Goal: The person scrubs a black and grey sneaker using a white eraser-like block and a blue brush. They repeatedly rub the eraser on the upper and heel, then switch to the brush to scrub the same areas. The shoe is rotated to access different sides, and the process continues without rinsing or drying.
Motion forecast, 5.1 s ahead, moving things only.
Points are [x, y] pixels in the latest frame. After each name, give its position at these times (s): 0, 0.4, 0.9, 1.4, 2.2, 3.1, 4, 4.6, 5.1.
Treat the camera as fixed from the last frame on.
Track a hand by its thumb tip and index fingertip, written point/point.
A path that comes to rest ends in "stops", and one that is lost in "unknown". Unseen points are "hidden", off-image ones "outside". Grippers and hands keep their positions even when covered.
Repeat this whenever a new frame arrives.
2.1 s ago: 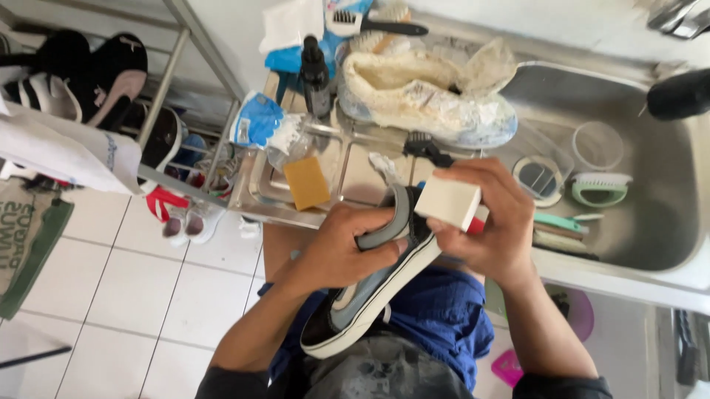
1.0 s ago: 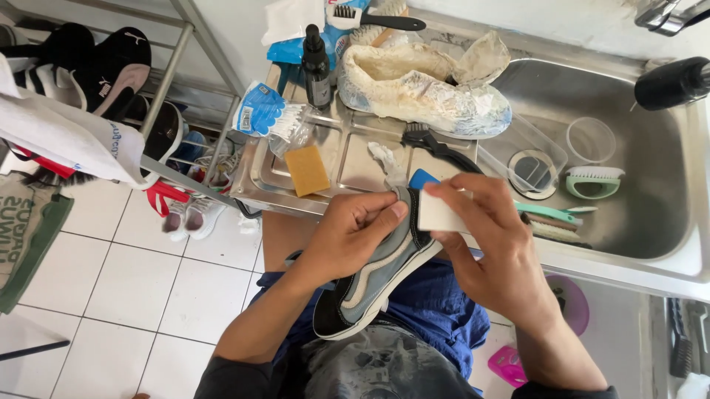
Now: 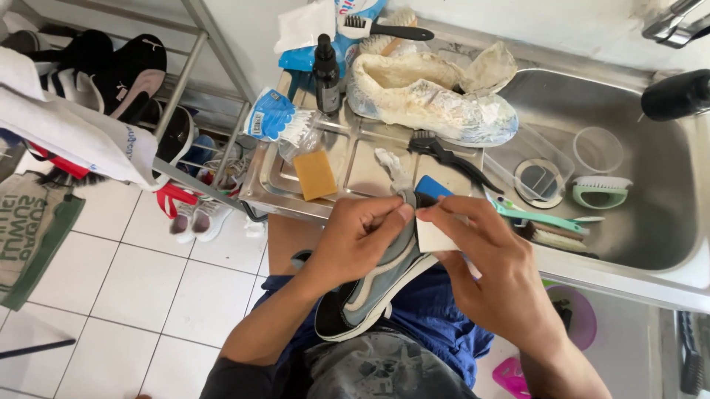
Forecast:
black and grey sneaker: [379, 277] [384, 280] [382, 275] [380, 272] [381, 275] [396, 260] [317, 258] [338, 260] [343, 259]
white eraser block: [436, 231] [443, 221] [437, 193] [434, 211] [436, 211] [470, 229] [348, 254] [379, 263] [388, 268]
left hand: [410, 210]/[375, 239] [414, 215]/[380, 243] [409, 206]/[372, 235] [405, 206]/[373, 239] [402, 206]/[367, 238] [362, 231]/[389, 235] [308, 278]/[331, 260] [340, 290]/[341, 327] [350, 291]/[346, 326]
right hand: [446, 245]/[423, 217] [454, 238]/[431, 205] [439, 206]/[430, 172] [451, 225]/[424, 196] [448, 229]/[426, 192] [467, 260]/[478, 202] [343, 272]/[347, 231] [384, 269]/[376, 234] [389, 274]/[384, 243]

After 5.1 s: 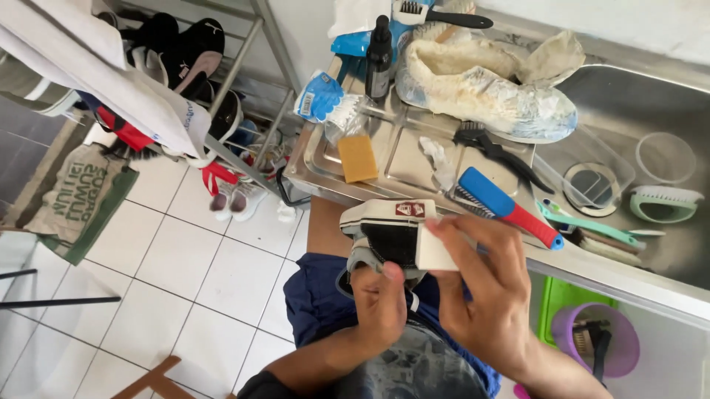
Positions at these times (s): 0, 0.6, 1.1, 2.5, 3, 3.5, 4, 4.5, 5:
black and grey sneaker: [386, 238] [388, 234] [388, 235] [393, 236] [398, 235] [385, 238] [400, 228] [393, 248] [391, 251]
white eraser block: [436, 247] [427, 248] [430, 255] [440, 226] [447, 225] [457, 233] [466, 224] [467, 248] [467, 251]
left hand: [392, 269]/[382, 305] [394, 265]/[381, 299] [390, 266]/[379, 301] [380, 265]/[394, 292] [385, 262]/[420, 272] [351, 263]/[365, 222] [370, 247]/[400, 217] [374, 285]/[374, 237] [368, 283]/[379, 239]
right hand: [437, 253]/[434, 222] [449, 248]/[427, 225] [449, 260]/[429, 235] [458, 234]/[441, 202] [464, 228]/[448, 204] [450, 259]/[475, 206] [490, 246]/[452, 212] [449, 267]/[471, 235] [443, 267]/[468, 238]

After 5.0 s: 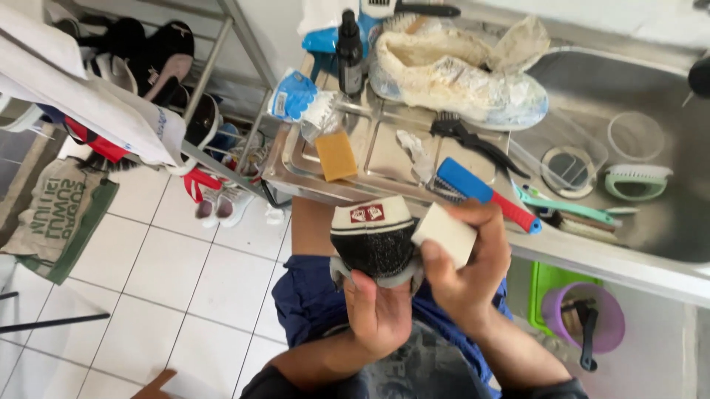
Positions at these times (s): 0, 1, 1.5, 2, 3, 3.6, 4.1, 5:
black and grey sneaker: [375, 241] [377, 237] [373, 246] [357, 237] [387, 257] [389, 266] [393, 279] [376, 271]
white eraser block: [445, 235] [448, 229] [480, 185] [400, 148] [392, 159] stops
blue brush with red handle: [486, 194] [486, 194] [486, 194] [481, 199] [471, 209] [434, 229] [500, 249] [404, 318]
left hand: [354, 274]/[362, 230] [362, 267]/[361, 222] [346, 267]/[356, 246] [315, 244]/[342, 243] [364, 246]/[396, 255] [356, 249]/[398, 244] [381, 252]/[372, 283] [394, 245]/[388, 273]
right hand: [424, 253]/[448, 222] [430, 234]/[452, 213] [472, 188]/[483, 170] [403, 167]/[401, 140] [477, 228]/[478, 192] [455, 211]/[472, 224] [519, 235]/[524, 218] [423, 232]/[437, 263]

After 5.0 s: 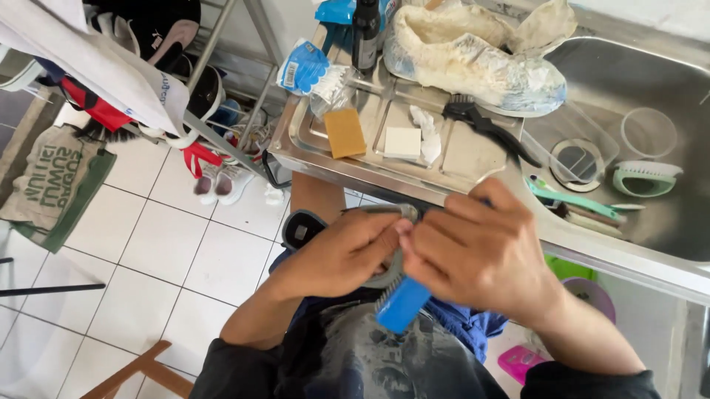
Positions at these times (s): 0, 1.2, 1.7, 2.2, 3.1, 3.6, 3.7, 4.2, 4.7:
black and grey sneaker: [383, 249] [399, 238] [403, 236] [404, 235] [386, 239] [344, 210] [344, 211] [341, 209] [345, 205]
blue brush with red handle: [408, 297] [461, 171] stops
left hand: [404, 223]/[394, 252] [420, 204]/[371, 225] [421, 199]/[373, 223] [418, 202]/[372, 224] [373, 236]/[362, 247] [338, 209]/[343, 199] [324, 200]/[339, 199] [309, 198]/[337, 200] [315, 195]/[337, 177]
right hand: [434, 211]/[446, 244] [415, 300]/[424, 243] [418, 277]/[442, 240] [416, 277]/[432, 242] [425, 293]/[433, 214] [484, 157]/[480, 151] [495, 147]/[491, 143] [501, 141]/[497, 139] [510, 135]/[504, 133]

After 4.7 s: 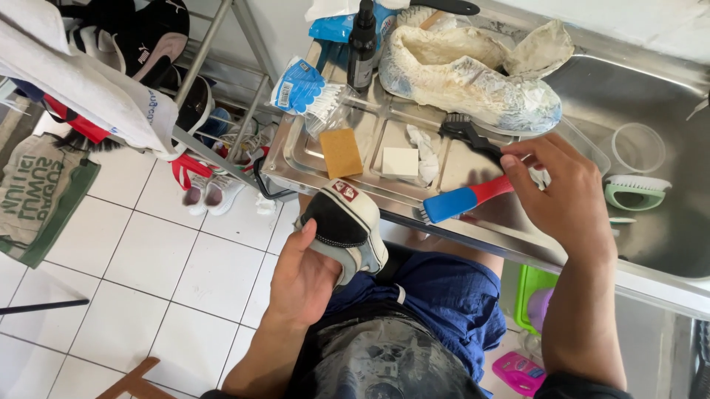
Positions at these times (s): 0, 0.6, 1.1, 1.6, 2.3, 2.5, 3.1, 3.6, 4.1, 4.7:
black and grey sneaker: [344, 229] [346, 227] [354, 229] [359, 221] [385, 245] [394, 243] [387, 242] [378, 237] [376, 233] [367, 224]
black curved brush: [477, 141] [473, 134] [425, 226] [433, 245] [476, 252] [503, 204] [499, 152] [461, 157] [459, 148] [459, 148]
white-headed brush with black handle: [433, 4] [433, 4] [433, 4] [433, 4] [433, 4] [433, 4] [433, 4] [433, 4] [433, 4] outside
left hand: [313, 221]/[335, 200] [340, 221]/[361, 204] [341, 221]/[367, 223] [329, 210]/[360, 217] [380, 208]/[374, 231] [385, 209]/[388, 231] [370, 206]/[393, 221] [358, 204]/[380, 222] [357, 198]/[384, 207] [381, 220]/[387, 217]
right hand: [509, 159]/[503, 155] [493, 146]/[490, 140] [410, 217]/[406, 211] [461, 221]/[424, 228] [432, 257]/[458, 259] [462, 214]/[497, 229] [482, 148]/[495, 149] [441, 174]/[447, 148] [410, 251]/[396, 186] [426, 12]/outside

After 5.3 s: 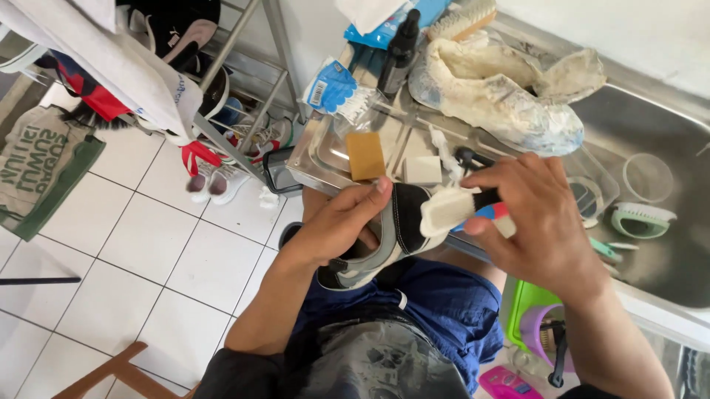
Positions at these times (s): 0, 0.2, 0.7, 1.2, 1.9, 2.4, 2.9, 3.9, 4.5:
black and grey sneaker: [383, 236] [394, 239] [399, 239] [403, 237] [398, 239] [372, 255] [369, 286] [387, 271] [394, 275]
white-headed brush with black handle: [466, 204] [457, 202] [457, 276] [454, 291] [484, 248] [498, 214] [436, 221] [463, 372] outside
left hand: [386, 180]/[370, 218] [391, 187]/[363, 224] [391, 187]/[377, 225] [403, 196]/[379, 232] [393, 185]/[370, 224] [379, 288]/[373, 285] [389, 361]/[387, 330] [421, 359]/[410, 317] [425, 359]/[414, 313]
right hand: [469, 211]/[475, 190] [466, 190]/[476, 201] [445, 253]/[473, 260] [443, 261]/[479, 271] [485, 221]/[503, 236] [508, 174]/[501, 200] [429, 211]/[448, 210] [456, 320]/[481, 323] [461, 370]/[494, 360]

